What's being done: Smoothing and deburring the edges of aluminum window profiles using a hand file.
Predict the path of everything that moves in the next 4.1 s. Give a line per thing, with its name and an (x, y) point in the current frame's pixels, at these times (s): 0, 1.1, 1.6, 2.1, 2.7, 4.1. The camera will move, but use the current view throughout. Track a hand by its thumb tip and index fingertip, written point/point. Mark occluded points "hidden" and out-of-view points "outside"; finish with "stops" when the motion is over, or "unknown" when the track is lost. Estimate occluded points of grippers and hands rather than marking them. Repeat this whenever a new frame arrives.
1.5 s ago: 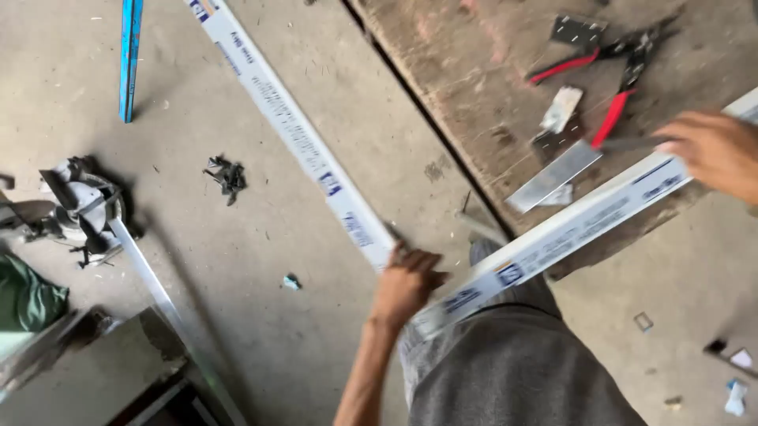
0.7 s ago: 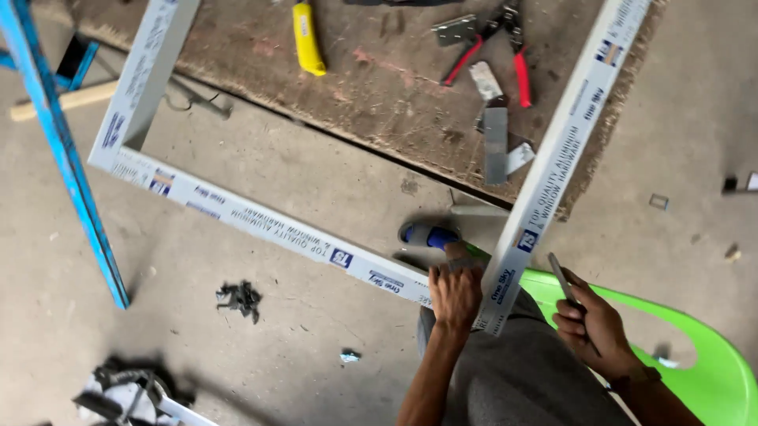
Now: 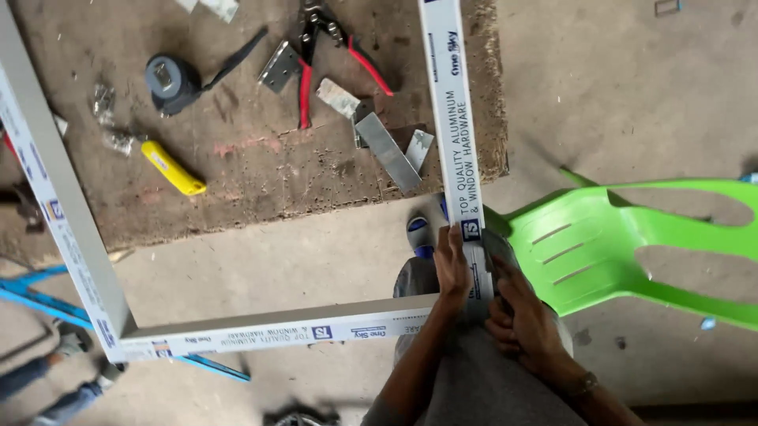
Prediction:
metal hand file: (493, 275) (486, 246) hidden hidden (490, 240) (486, 235)
left hand: (453, 228)/(465, 234) (454, 236)/(461, 235) (461, 229)/(455, 219) (458, 238)/(456, 230) (455, 230)/(456, 214) (456, 226)/(458, 231)
right hand: (500, 278)/(488, 256) (486, 251)/(478, 233) unknown

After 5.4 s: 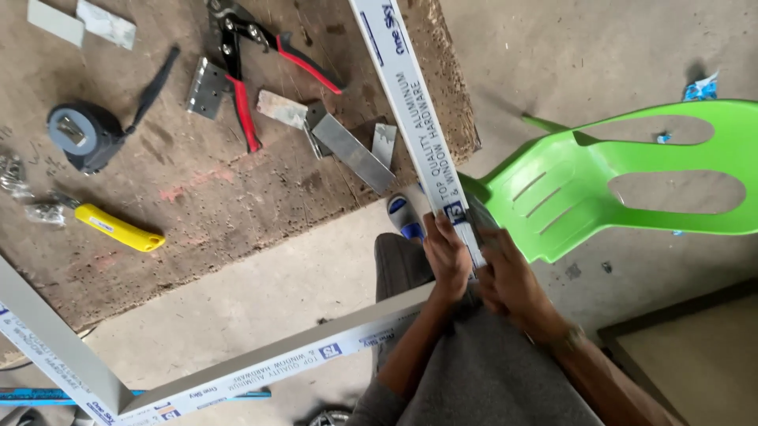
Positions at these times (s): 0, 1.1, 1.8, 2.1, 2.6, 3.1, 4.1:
metal hand file: (478, 231) (489, 246) (497, 265) (480, 246) (486, 253) (484, 239) (487, 244)
right hand: (487, 248)/(472, 240) (501, 255)/(481, 261) (510, 255)/(488, 266) (493, 269)/(488, 248) (507, 256)/(489, 271) (502, 246)/(488, 265) (504, 245)/(486, 269)

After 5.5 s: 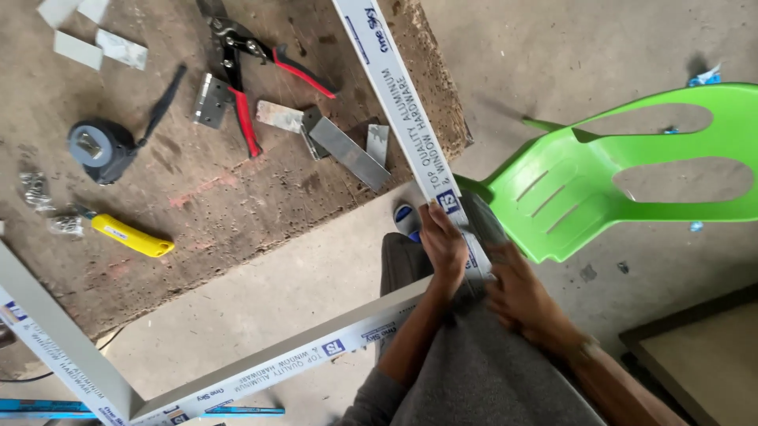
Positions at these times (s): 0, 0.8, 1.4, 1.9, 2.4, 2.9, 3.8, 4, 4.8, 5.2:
metal hand file: (483, 246) (475, 230) (485, 247) (481, 237) (479, 234) (475, 221) (468, 205) (476, 215) (484, 238) (493, 254)
left hand: (430, 204)/(446, 209) (429, 205)/(445, 210) (435, 207)/(446, 211) (428, 203)/(446, 209) (429, 201)/(445, 208) (428, 203)/(445, 209) (439, 210)/(434, 194) (439, 208)/(440, 199) (428, 202)/(444, 208) (430, 203)/(446, 210)
right hand: (500, 243)/(483, 257) (486, 250)/(474, 240) (493, 257)/(474, 253) (497, 237)/(479, 247) (496, 232)/(474, 236) (491, 217)/(469, 225) (478, 224)/(468, 221) (489, 228)/(471, 228) (502, 232)/(482, 250) (502, 244)/(488, 264)

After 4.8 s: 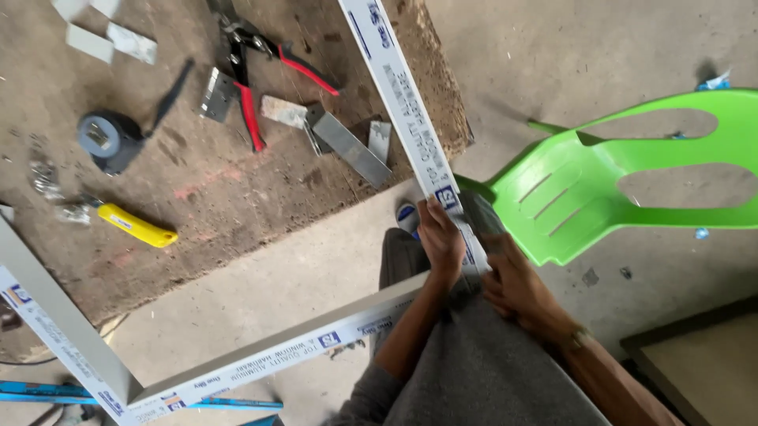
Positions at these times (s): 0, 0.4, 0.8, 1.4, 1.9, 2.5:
metal hand file: (483, 239) (492, 255) (477, 236) (484, 241) (523, 249) (469, 219)
right hand: (501, 234)/(481, 251) (501, 245)/(486, 266) (505, 241)/(486, 260) (495, 250)/(480, 253) (530, 252)/(512, 237) (484, 240)/(472, 219)

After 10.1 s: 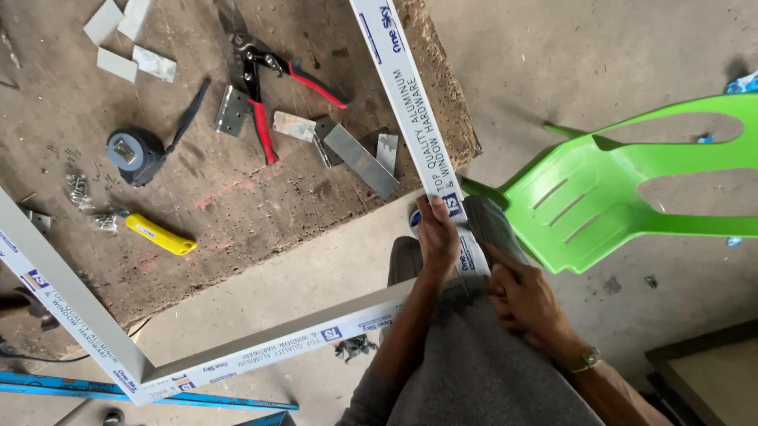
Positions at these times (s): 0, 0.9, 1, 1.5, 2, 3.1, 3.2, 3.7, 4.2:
white aluminum window frame: (425, 136) (428, 140) (426, 141) (428, 141) (423, 146) (427, 163) (431, 157) (461, 113) (461, 88)
metal hand file: (489, 254) (480, 243) (490, 259) (501, 270) (499, 269) (598, 221) (604, 205) (655, 125) (680, 69)
left hand: (439, 200)/(440, 197) (436, 196)/(440, 201) (437, 196)/(441, 201) (435, 192)/(439, 196) (435, 195)/(439, 194) (505, 245)/(503, 223) (451, 229)/(431, 211) (467, 211)/(432, 217) (461, 208)/(431, 209)
right hand: (491, 261)/(480, 245) (489, 267)/(478, 250) (494, 273)/(482, 254) (508, 280)/(497, 262) (513, 269)/(498, 260) (610, 257)/(604, 222) (621, 239)/(611, 206) (691, 150)/(662, 126) (705, 106)/(711, 111)

